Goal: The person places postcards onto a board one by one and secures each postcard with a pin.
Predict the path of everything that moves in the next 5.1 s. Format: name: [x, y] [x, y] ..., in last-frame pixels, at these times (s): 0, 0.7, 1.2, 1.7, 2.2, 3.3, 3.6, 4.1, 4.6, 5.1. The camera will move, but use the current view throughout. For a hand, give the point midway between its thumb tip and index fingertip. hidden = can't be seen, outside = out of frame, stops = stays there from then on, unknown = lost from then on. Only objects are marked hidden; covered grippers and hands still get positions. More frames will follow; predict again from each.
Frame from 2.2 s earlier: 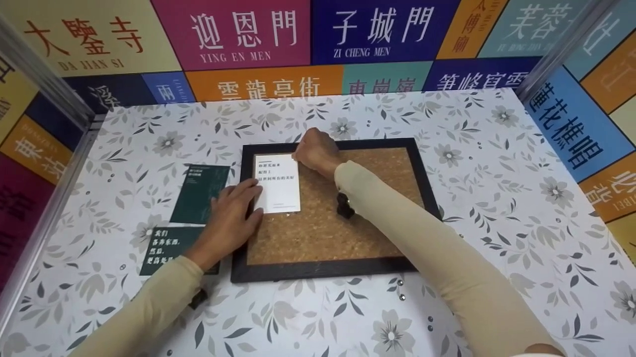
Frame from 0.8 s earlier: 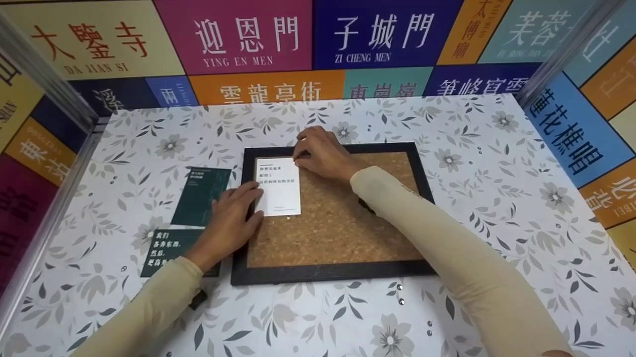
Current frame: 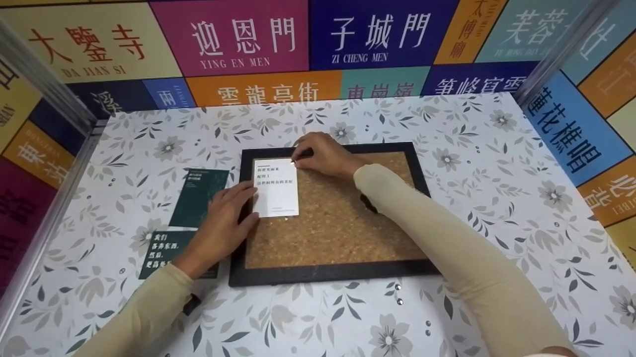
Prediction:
left hand: [263, 197] [236, 208] [217, 223] [200, 231] [192, 241] [184, 253] [181, 254] [176, 255] [167, 239] [158, 236]

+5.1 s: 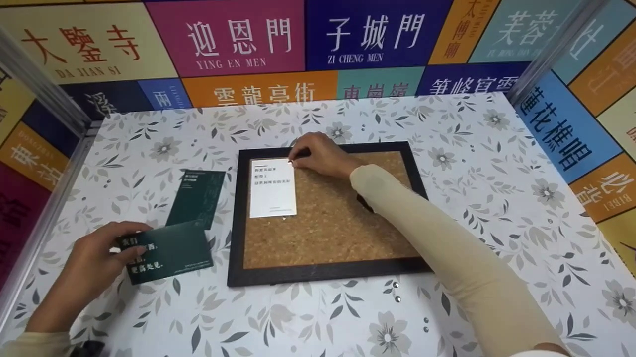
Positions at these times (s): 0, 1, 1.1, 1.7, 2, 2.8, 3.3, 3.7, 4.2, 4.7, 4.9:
dark green postcard with large white text: [166, 252] [194, 237] [198, 235] [232, 231] [250, 229] [299, 231] [313, 233] [322, 235] [330, 235] [334, 237] [335, 237]
left hand: [155, 237] [178, 220] [184, 219] [220, 215] [239, 212] [289, 210] [304, 214] [312, 214] [321, 212] stops

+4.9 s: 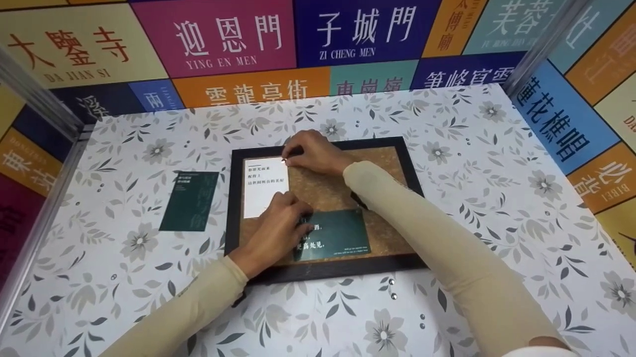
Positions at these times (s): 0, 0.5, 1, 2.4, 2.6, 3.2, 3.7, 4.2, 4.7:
left hand: [318, 214] [314, 212] [306, 218] [314, 239] stops
right hand: [290, 157] [290, 156] [291, 157] [290, 157] [291, 156] [295, 150] [316, 152] [335, 164] [349, 179]

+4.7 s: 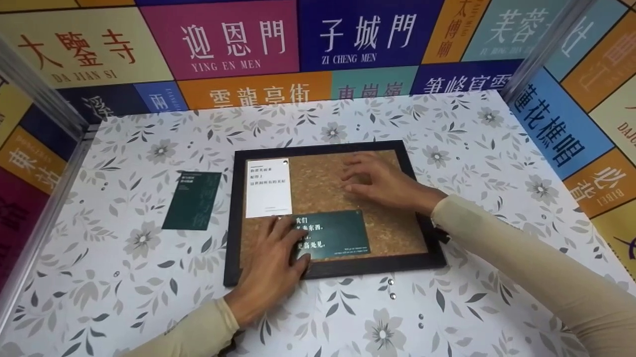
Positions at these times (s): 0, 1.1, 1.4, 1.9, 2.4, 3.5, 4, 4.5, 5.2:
right hand: [350, 181] [379, 218] [385, 228] [392, 244] [396, 269] [403, 300] [404, 296] [407, 289] [403, 286]

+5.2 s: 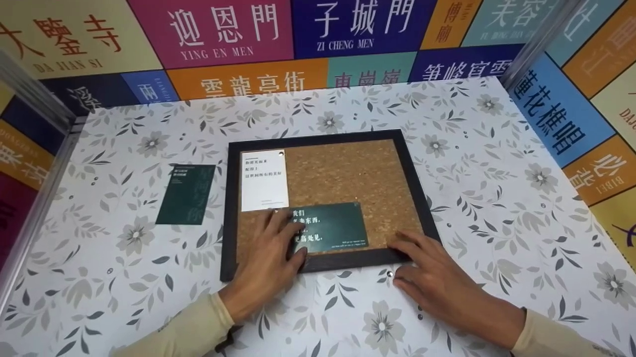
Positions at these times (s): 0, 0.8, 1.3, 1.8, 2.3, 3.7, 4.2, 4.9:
silver thumbtack: [395, 279] [390, 268] [386, 253] [380, 229] [370, 215] [357, 204] stops
right hand: [403, 277] [397, 265] [394, 251] [386, 227] [376, 213] [363, 201] stops

